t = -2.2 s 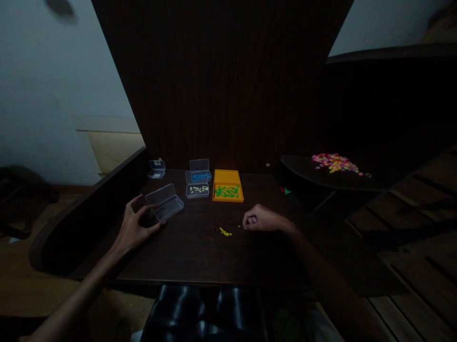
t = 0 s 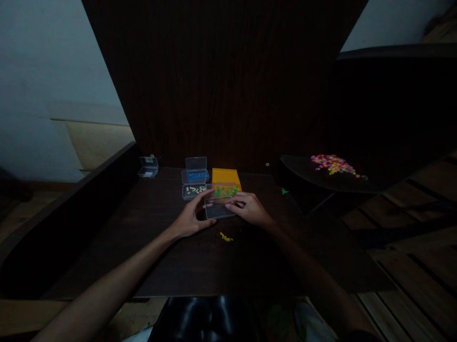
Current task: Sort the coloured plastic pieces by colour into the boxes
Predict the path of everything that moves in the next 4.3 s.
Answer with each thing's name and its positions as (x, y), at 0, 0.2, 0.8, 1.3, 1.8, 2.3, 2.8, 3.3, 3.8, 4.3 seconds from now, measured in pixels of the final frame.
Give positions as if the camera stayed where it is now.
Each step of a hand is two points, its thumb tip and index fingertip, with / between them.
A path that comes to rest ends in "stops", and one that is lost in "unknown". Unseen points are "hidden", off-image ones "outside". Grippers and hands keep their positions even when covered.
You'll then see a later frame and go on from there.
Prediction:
right hand: (227, 205)/(225, 205) (225, 207)/(223, 208) (244, 210)/(244, 210) (240, 225)/(241, 225) (241, 215)/(242, 215) (238, 212)/(240, 207) (232, 208)/(231, 206) (231, 209)/(228, 207) (236, 202)/(228, 203) (235, 201)/(230, 203)

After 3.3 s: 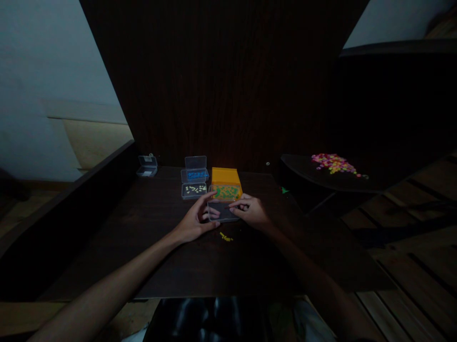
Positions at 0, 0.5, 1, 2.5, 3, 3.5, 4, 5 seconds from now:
clear plastic box with hinged lid: (224, 204) (223, 202) (220, 200) (219, 199) (219, 199) (220, 200) (221, 200) (216, 195)
left hand: (220, 225)/(217, 194) (219, 223)/(215, 192) (217, 219)/(213, 191) (217, 217)/(211, 189) (217, 217)/(212, 190) (219, 218)/(214, 191) (220, 219)/(215, 192) (215, 214)/(208, 187)
right hand: (231, 208)/(228, 207) (236, 201)/(229, 202) (235, 201)/(230, 202) (244, 219)/(239, 216) (243, 212)/(241, 215) (233, 207)/(232, 205) (222, 210)/(217, 209) (238, 221)/(233, 219)

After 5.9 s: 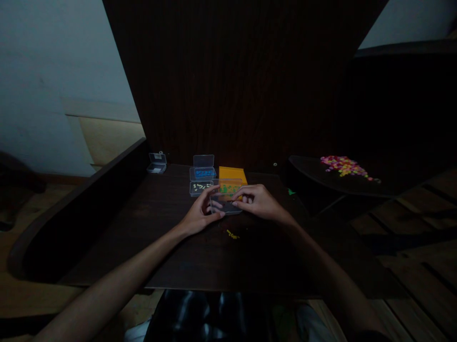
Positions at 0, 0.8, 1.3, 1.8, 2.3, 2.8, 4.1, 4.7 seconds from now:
right hand: (234, 204)/(233, 203) (241, 204)/(236, 205) (242, 223)/(236, 223) (243, 222)/(240, 224) (243, 222)/(240, 225) (247, 214)/(248, 214) (250, 225)/(249, 228) (245, 224)/(245, 225)

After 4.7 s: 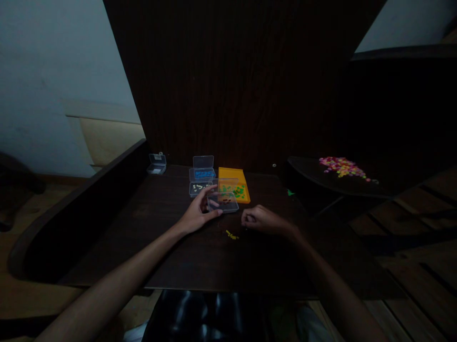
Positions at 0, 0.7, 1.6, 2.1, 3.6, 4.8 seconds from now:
right hand: (245, 225)/(245, 226) (216, 204)/(216, 205) (240, 226)/(236, 225) (241, 230)/(239, 230) (227, 205)/(225, 205) (230, 209)/(229, 208)

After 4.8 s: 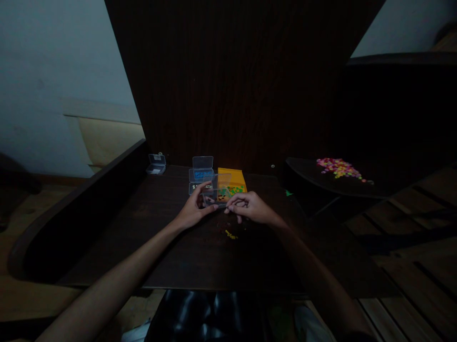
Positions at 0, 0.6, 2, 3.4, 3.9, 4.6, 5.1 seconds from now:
right hand: (229, 209)/(228, 208) (221, 196)/(219, 196) (222, 221)/(215, 222) (220, 199)/(217, 199) (218, 203)/(216, 202) (225, 213)/(223, 213) (222, 223)/(217, 225)

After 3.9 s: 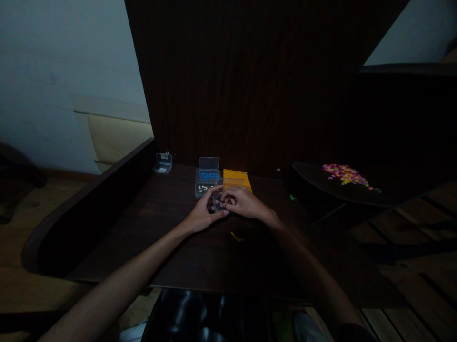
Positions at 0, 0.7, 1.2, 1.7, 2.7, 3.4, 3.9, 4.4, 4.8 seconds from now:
right hand: (224, 205)/(222, 203) (231, 215)/(229, 215) (227, 225)/(222, 227) (228, 227)/(224, 227) (232, 209)/(232, 208) (239, 201)/(233, 200) (244, 208)/(235, 211) (244, 206)/(235, 205) (241, 212)/(238, 212)

